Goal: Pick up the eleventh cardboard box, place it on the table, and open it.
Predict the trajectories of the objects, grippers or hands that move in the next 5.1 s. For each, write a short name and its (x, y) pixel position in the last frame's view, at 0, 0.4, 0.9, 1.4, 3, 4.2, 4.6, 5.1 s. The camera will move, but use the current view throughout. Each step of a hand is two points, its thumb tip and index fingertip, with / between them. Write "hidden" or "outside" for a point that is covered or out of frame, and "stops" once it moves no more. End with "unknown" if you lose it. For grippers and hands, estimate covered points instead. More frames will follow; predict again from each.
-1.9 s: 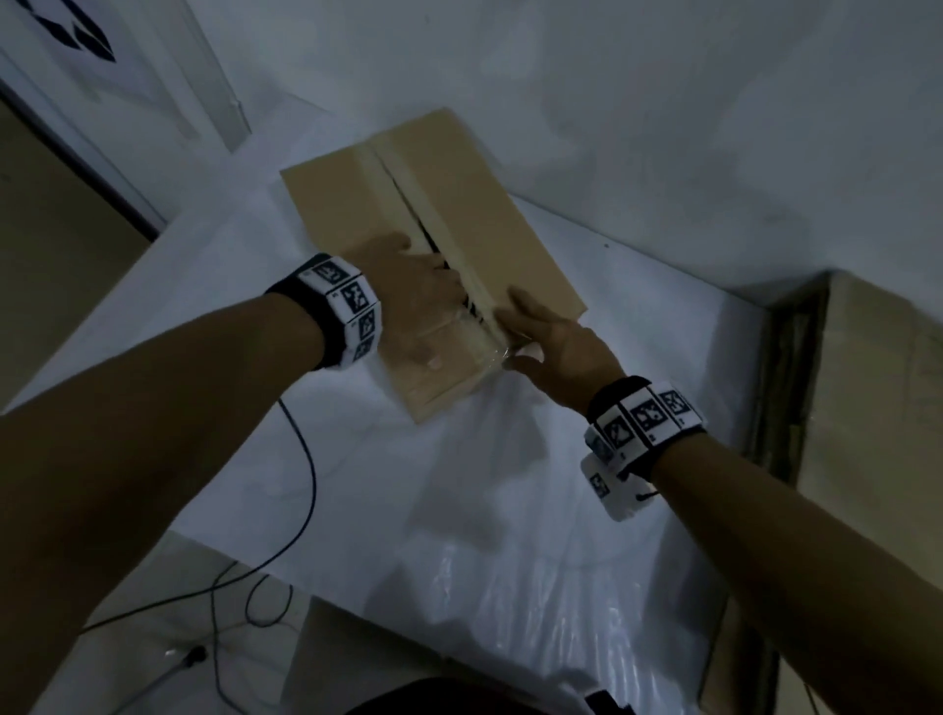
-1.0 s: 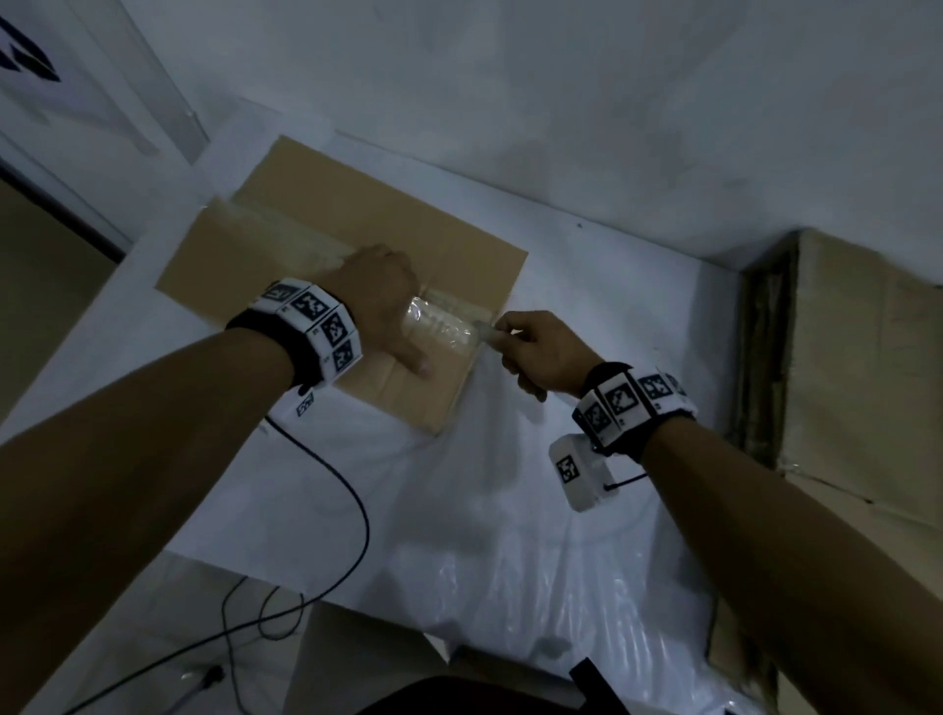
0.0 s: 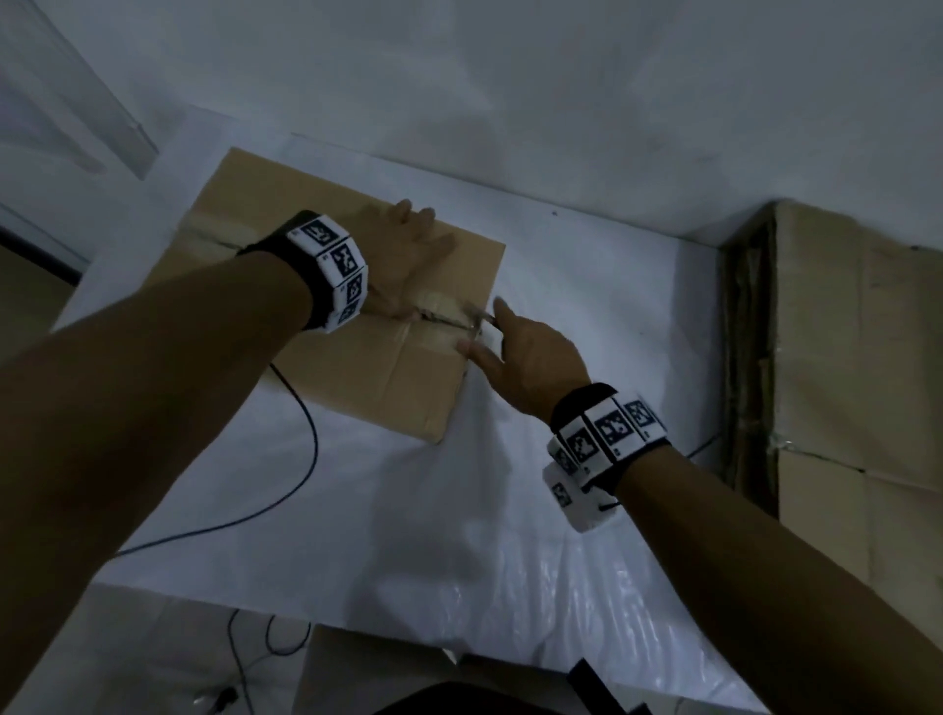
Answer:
brown cardboard box: (339, 292) (342, 332) (353, 367) (457, 416) (345, 339) (351, 326) (292, 303) (153, 269)
utility knife with yellow end: (489, 317) (582, 349) (546, 306) (509, 229) (523, 216) stops
left hand: (421, 314)/(444, 230) (443, 316)/(447, 245) (459, 345)/(443, 270) (523, 359)/(455, 263) (219, 184)/(197, 198) (294, 371)/(247, 238) (232, 259)/(205, 177) (197, 319)/(147, 354)
right hand: (466, 338)/(496, 293) (488, 324)/(515, 297) (545, 303)/(564, 302) (529, 240)/(521, 228) (437, 331)/(451, 279) (466, 349)/(536, 316) (303, 408)/(384, 406) (241, 300)/(256, 304)

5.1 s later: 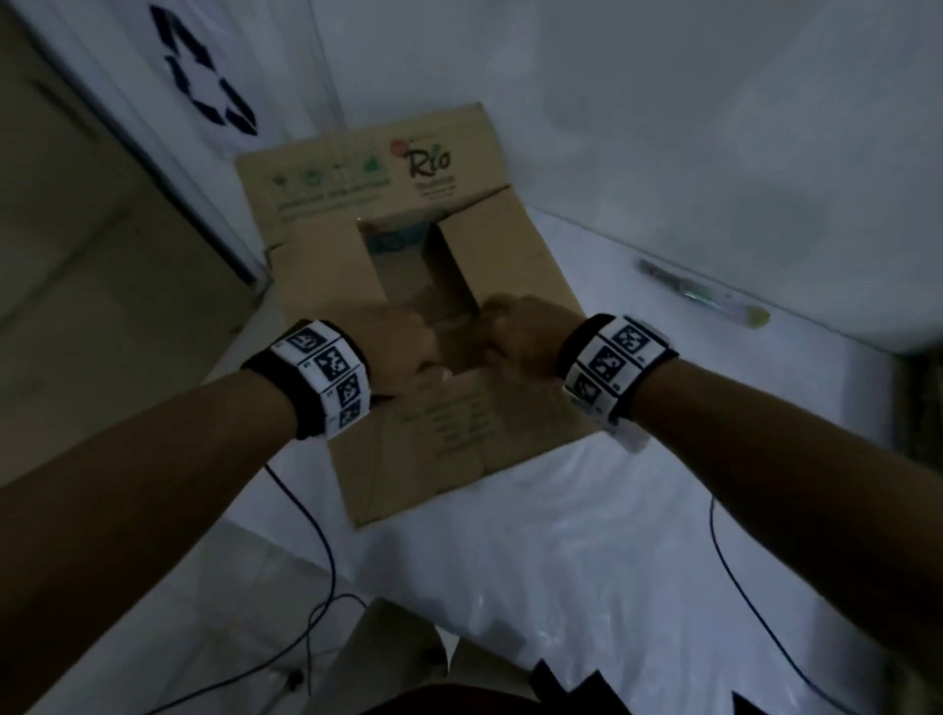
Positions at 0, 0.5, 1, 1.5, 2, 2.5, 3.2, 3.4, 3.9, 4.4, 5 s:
brown cardboard box: (420, 310) (414, 315) (413, 324) (415, 314) (542, 402) (624, 435) (549, 422) (536, 388) (514, 414) (499, 412) (501, 407)
left hand: (448, 358)/(400, 379) (319, 439)/(304, 382) (340, 379)/(321, 406) (386, 422)/(336, 413) (508, 379)/(464, 412) (612, 446)/(592, 397) (586, 379)/(557, 378) (588, 307)/(496, 281) (475, 348)/(461, 382) (384, 386)/(373, 356) (475, 392)/(488, 287)
right hand: (483, 347)/(482, 348) (579, 280)/(604, 252) (541, 354)/(583, 310) (605, 320)/(623, 298) (637, 355)/(587, 381) (855, 435)/(777, 424) (578, 448)/(608, 378) (628, 460)/(632, 398) (574, 392)/(613, 375) (554, 408)/(604, 340) (536, 347)/(564, 263)

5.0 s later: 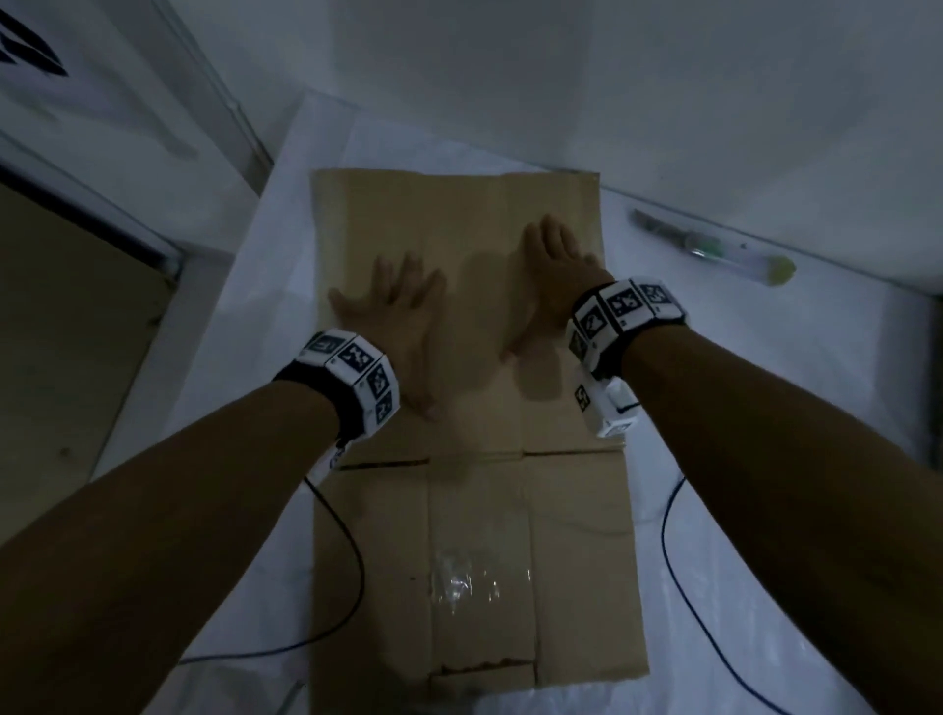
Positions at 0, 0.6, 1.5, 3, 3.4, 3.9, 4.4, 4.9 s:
brown cardboard box: (474, 435) (473, 434) (471, 477) (468, 470) (627, 489) outside outside outside
left hand: (440, 425)/(439, 276) (444, 423)/(437, 267) (482, 670)/(398, 547) (356, 416)/(322, 408) (479, 407)/(445, 417) outside outside outside
right hand: (510, 351)/(535, 228) (477, 380)/(517, 260) (450, 556)/(481, 420) (603, 412)/(593, 448) (828, 436)/(800, 459) outside outside outside

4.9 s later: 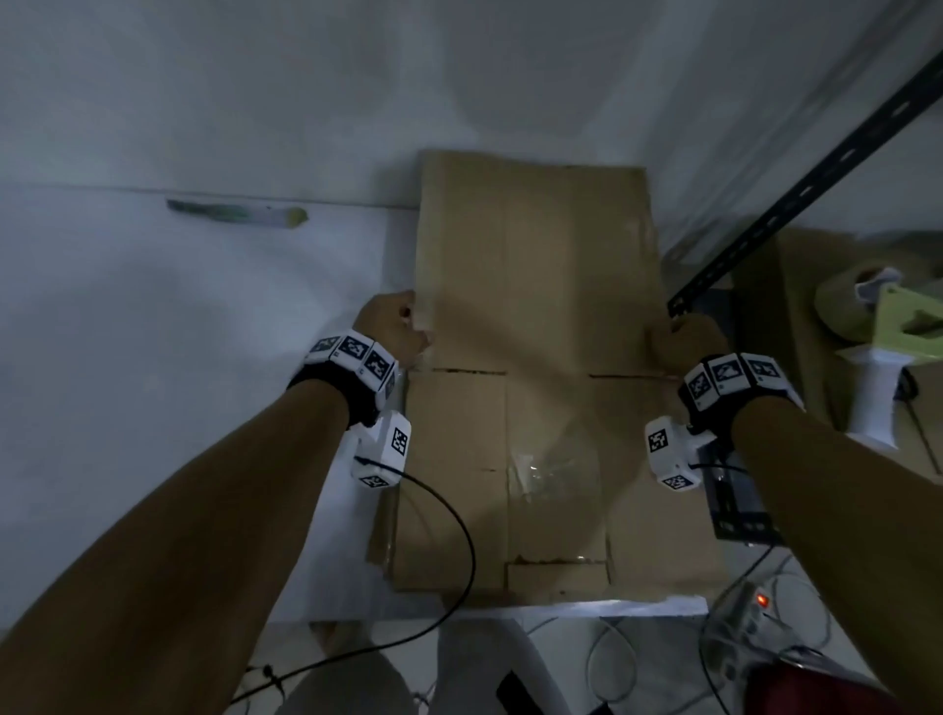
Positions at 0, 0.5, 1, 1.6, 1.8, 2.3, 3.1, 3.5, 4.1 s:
brown cardboard box: (545, 376) (545, 371) (435, 382) (420, 383) (412, 385) (325, 250) (79, 165) (113, 159) (114, 183)
stack of flattened cardboard boxes: (386, 531) (535, 383) (431, 392) (426, 390) (420, 392) (327, 250) outside (1, 148) outside
left hand: (435, 335)/(417, 300) (453, 317)/(432, 349) (341, 343)/(303, 366) (330, 371)/(310, 383) (316, 379)/(316, 395) (162, 304)/(220, 303) outside outside outside
right hand: (657, 324)/(668, 347) (611, 300)/(638, 319) (514, 310)/(546, 338) (506, 333)/(509, 339) (500, 337)/(504, 336) (461, 240)/(472, 199) (307, 118)/(419, 48) (310, 173)/(396, 93) (336, 116)/(438, 63)

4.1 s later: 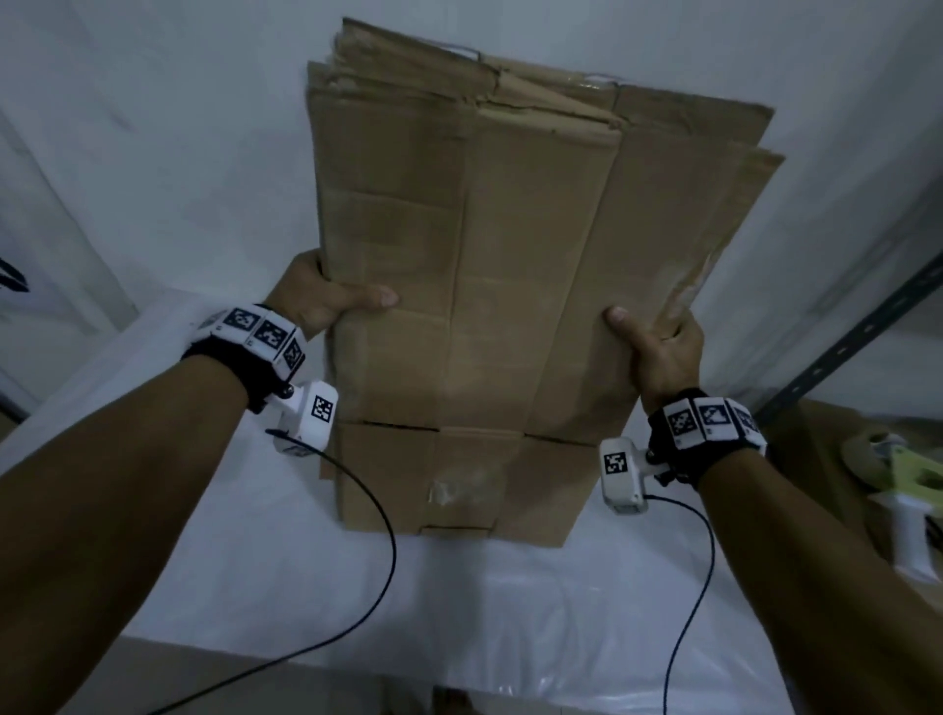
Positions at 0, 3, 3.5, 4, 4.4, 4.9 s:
brown cardboard box: (494, 317) hidden hidden hidden (496, 263) (459, 290)
stack of flattened cardboard boxes: (498, 302) hidden hidden hidden (498, 258) (464, 279)

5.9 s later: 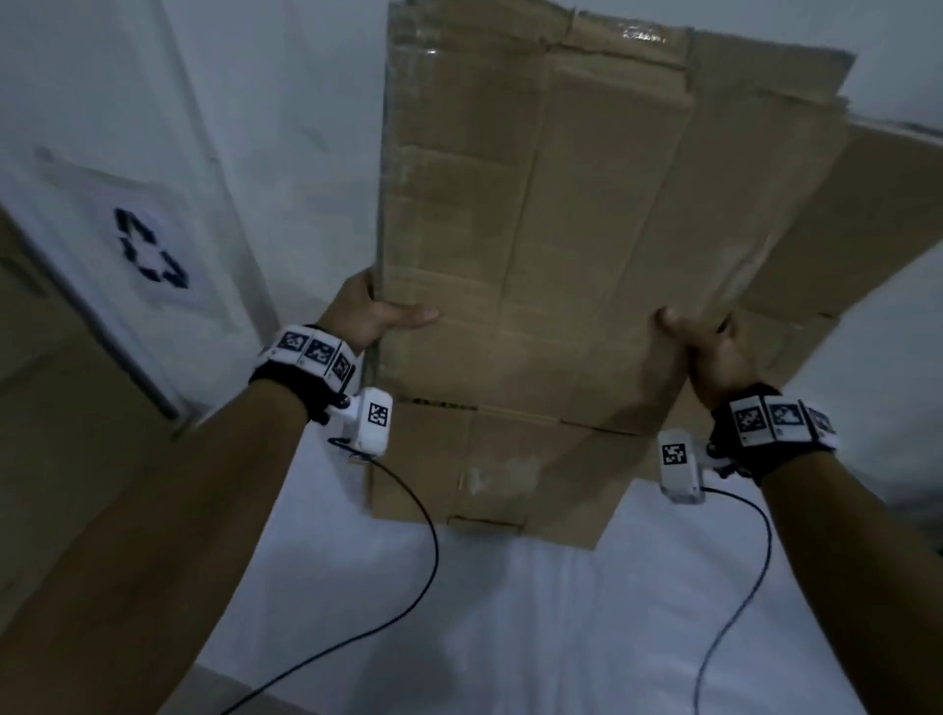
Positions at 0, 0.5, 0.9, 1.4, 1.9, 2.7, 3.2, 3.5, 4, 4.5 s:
brown cardboard box: (545, 288) (710, 270) (701, 279) (663, 235) (715, 251) (740, 257) (526, 204) (239, 222) outside outside
stack of flattened cardboard boxes: (545, 280) (710, 268) (701, 277) (666, 236) (715, 251) (741, 255) (526, 204) (239, 222) outside outside
left hand: (443, 315)/(426, 277) (611, 283)/(591, 255) (612, 282)/(603, 263) (550, 253)/(556, 226) (609, 266)/(602, 242) (642, 274)/(642, 253) (380, 228)/(402, 197) (100, 278)/(95, 233) outside outside
right hand: (660, 309)/(670, 292) (812, 299)/(837, 285) (797, 306)/(785, 304) (782, 276)/(792, 266) (858, 273)/(857, 271) (864, 287)/(879, 277) (679, 223)/(703, 207) (389, 241)/(435, 218) (114, 178)/(162, 163) outside

